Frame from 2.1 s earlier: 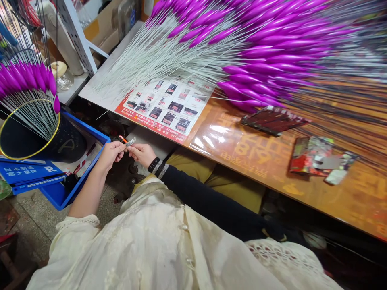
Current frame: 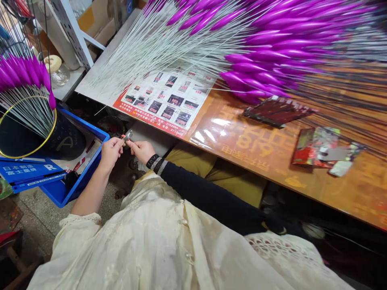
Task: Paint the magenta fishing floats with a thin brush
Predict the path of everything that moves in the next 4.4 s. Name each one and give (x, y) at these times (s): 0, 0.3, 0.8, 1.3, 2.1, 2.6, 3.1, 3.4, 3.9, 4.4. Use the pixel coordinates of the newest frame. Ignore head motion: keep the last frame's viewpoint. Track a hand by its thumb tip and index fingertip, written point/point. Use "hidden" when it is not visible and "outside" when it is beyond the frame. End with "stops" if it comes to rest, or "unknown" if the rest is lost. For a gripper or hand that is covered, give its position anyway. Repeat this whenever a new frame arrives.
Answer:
right hand: (125, 140)/(132, 154) (123, 143)/(124, 152) (123, 145)/(129, 156) (125, 142)/(130, 155) (125, 144)/(127, 145) (126, 147)/(129, 147) (126, 147)/(129, 148) (126, 145)/(132, 149) (127, 142)/(136, 149) (126, 145)/(131, 150)

